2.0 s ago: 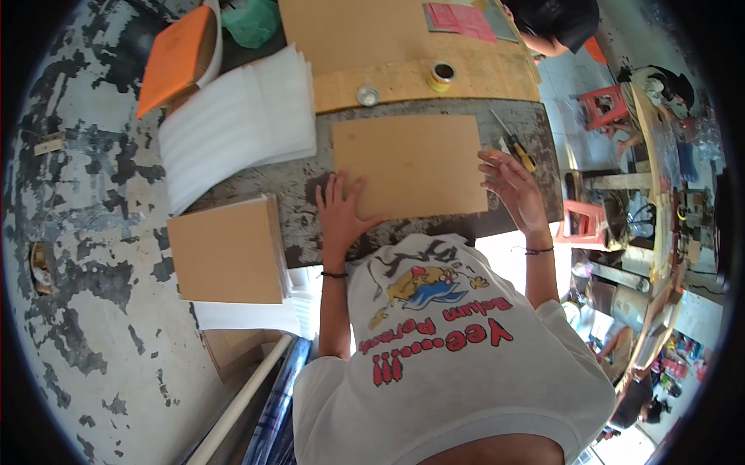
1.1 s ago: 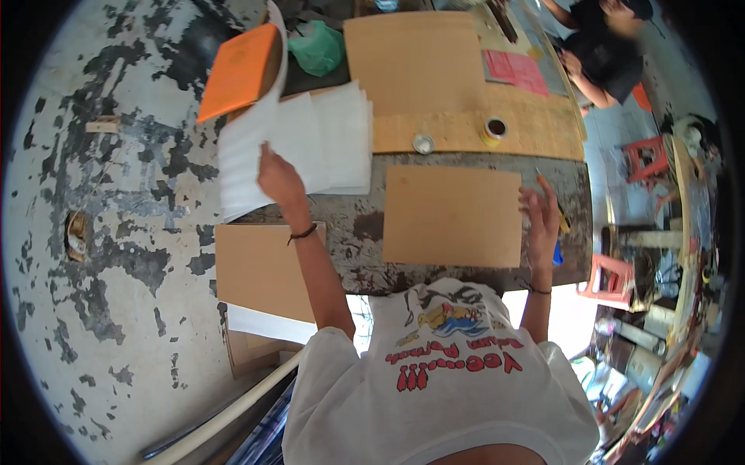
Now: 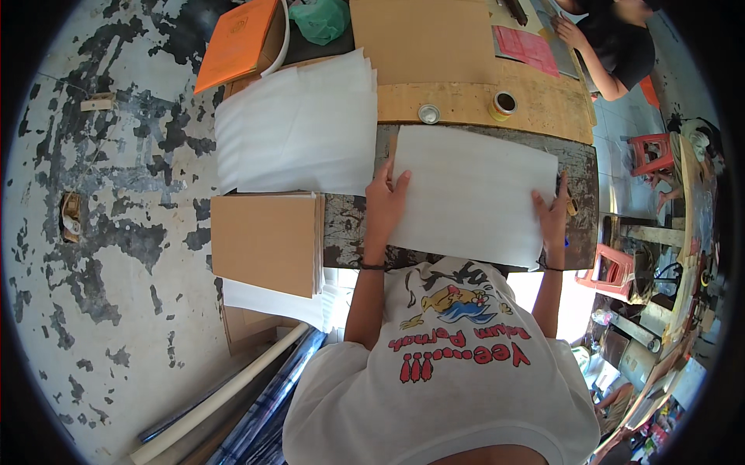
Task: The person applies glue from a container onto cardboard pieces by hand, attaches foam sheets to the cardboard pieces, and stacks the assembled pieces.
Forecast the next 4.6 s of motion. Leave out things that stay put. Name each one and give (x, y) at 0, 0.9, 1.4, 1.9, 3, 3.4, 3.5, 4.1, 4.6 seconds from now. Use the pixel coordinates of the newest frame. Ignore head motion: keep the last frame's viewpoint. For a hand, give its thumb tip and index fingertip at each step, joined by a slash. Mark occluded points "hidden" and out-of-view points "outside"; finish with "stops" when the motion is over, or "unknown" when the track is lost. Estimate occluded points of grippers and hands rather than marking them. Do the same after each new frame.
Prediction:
white foam sheet: (471, 194) (462, 189) stops
left hand: (405, 174)/(387, 159) (402, 179)/(387, 165) (401, 179)/(391, 162) (407, 175)/(395, 158) (405, 176)/(399, 159) (405, 177)/(407, 155) (408, 177)/(408, 154) (429, 180)/(419, 153) (429, 180)/(420, 152)
right hand: (535, 189)/(562, 169) (518, 186)/(553, 164) (538, 173)/(572, 167) (509, 182)/(539, 162) (538, 87)/(562, 67) (510, 187)/(530, 164) (508, 187)/(528, 165) (494, 198)/(514, 176) (497, 200)/(516, 176)

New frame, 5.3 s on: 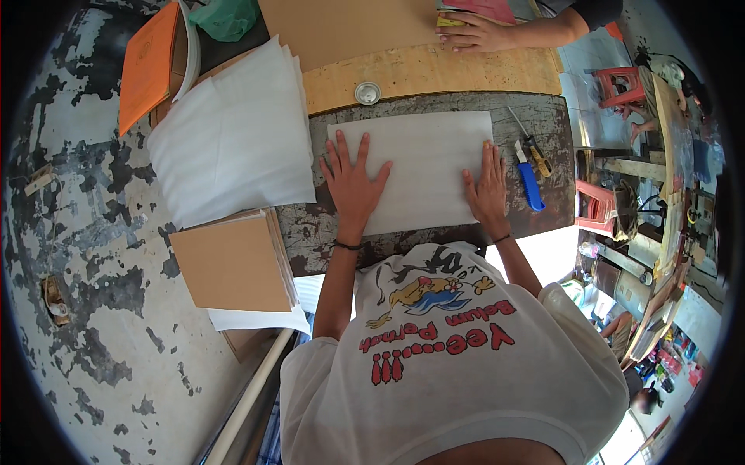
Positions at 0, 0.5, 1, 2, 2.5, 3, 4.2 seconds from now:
brown cardboard sheet: hidden hidden hidden hidden (216, 277) (232, 258) (231, 268)
white foam sheet: (413, 171) (415, 171) (413, 170) (303, 285) (250, 312) hidden hidden
left hand: (386, 163)/(367, 134) (386, 164)/(372, 136) (382, 160)/(364, 131) (198, 301)/(184, 290) (191, 317)/(187, 316) (201, 302)/(196, 298) (179, 248)/(174, 244)
right hand: (467, 171)/(486, 144) (461, 157)/(483, 129) (464, 140)/(491, 115) (420, 228)/(450, 99) (264, 303)/(237, 312) (278, 310)/(255, 319) (321, 265)/(300, 231)

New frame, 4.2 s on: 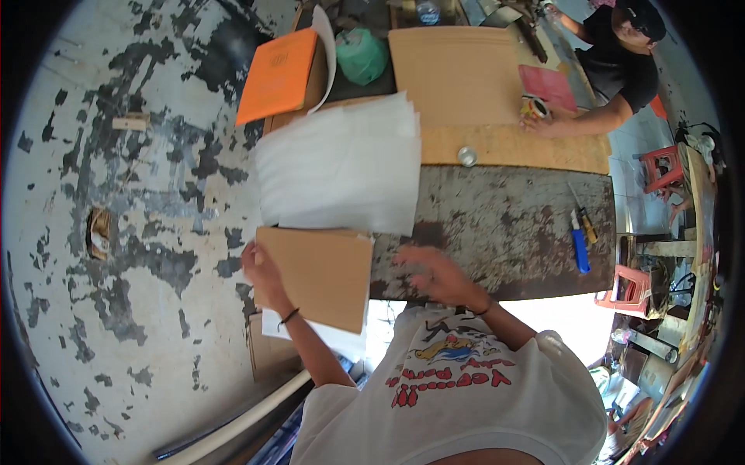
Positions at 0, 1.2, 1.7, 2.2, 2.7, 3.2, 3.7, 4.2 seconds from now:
brown cardboard sheet: (456, 79) (453, 78) (493, 47) (510, 232) (503, 241) stops
left hand: (261, 246)/(255, 241) (391, 68)/(376, 65) (407, 27)/(397, 24) (429, 204)/(422, 199) (445, 241)/(442, 223) stops
right hand: (414, 284)/(402, 253) (497, 77)/(524, 59) (551, 67)/(587, 63) (562, 229)/(593, 208) (480, 240)/(474, 213) (467, 228)/(461, 209) (508, 246)/(498, 228) (514, 265)/(503, 240)

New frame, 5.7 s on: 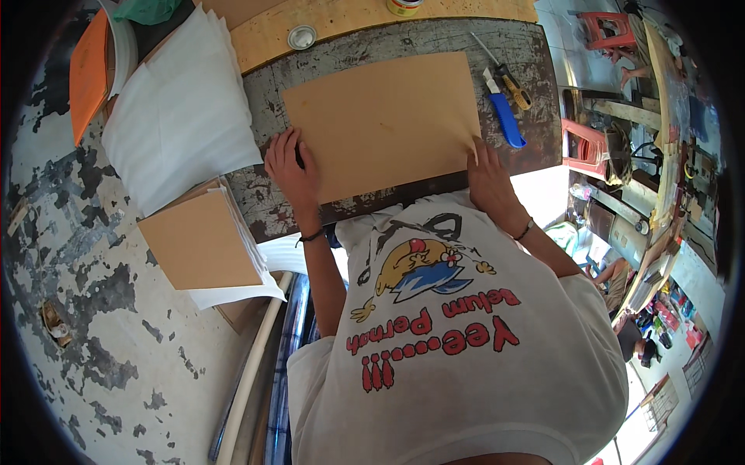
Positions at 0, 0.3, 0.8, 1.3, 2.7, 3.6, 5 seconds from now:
brown cardboard sheet: (384, 126) (383, 125) (384, 125) (383, 123) (370, 67) hidden hidden
white foam sheet: (183, 114) (183, 114) (183, 114) (183, 114) (392, 129) stops
right hand: (478, 172)/(474, 150) (467, 163)/(473, 154) (451, 105)/(441, 91) (409, 20)/(403, 13) (458, 101)/(476, 71) (459, 101)/(486, 74) (363, 138)/(359, 99)

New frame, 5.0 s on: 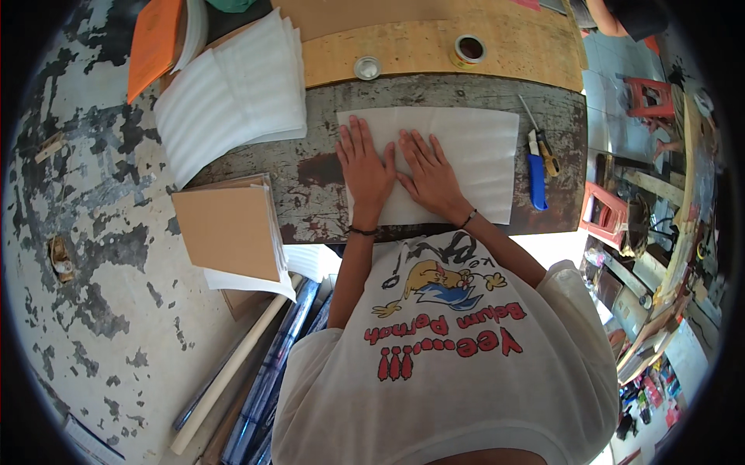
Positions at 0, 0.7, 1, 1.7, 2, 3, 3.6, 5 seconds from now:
brown cardboard sheet: hidden hidden hidden hidden hidden hidden (278, 164) (217, 242)
white foam sheet: (431, 164) (427, 164) (422, 162) (427, 163) (427, 163) (420, 166) (340, 172) hidden
right hand: (402, 173)/(406, 137) (465, 166)/(485, 136) unknown

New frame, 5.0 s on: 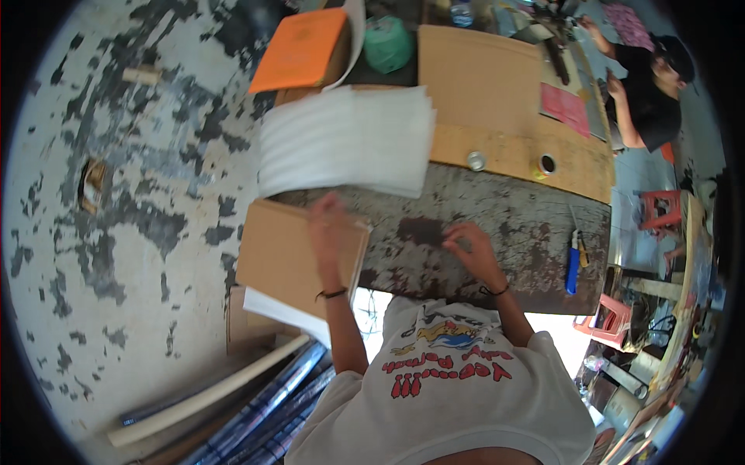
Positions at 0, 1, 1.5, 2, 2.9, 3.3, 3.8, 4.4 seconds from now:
brown cardboard sheet: (300, 258) (300, 258) (300, 258) (300, 258) (480, 248) (484, 253) (488, 250) (501, 247)
brown cardboard sheet: (480, 84) (474, 85) (492, 84) (512, 112) hidden hidden hidden hidden
small yellow glue can: (545, 166) (545, 166) (545, 166) (542, 166) (536, 165) (531, 167) stops
left hand: (341, 206)/(333, 195) (434, 77)/(405, 67) (449, 55)/(434, 49) (388, 105)/(393, 100) (430, 231)/(414, 223) (439, 239)/(426, 222) (438, 240)/(426, 222) (485, 206)/(473, 180)
right hand: (448, 250)/(451, 242) (505, 245)/(509, 244) (502, 244)/(508, 243) (518, 237)/(520, 236) (522, 172)/(552, 148) (518, 175)/(531, 163) (514, 167)/(524, 162) (514, 163)/(522, 159)

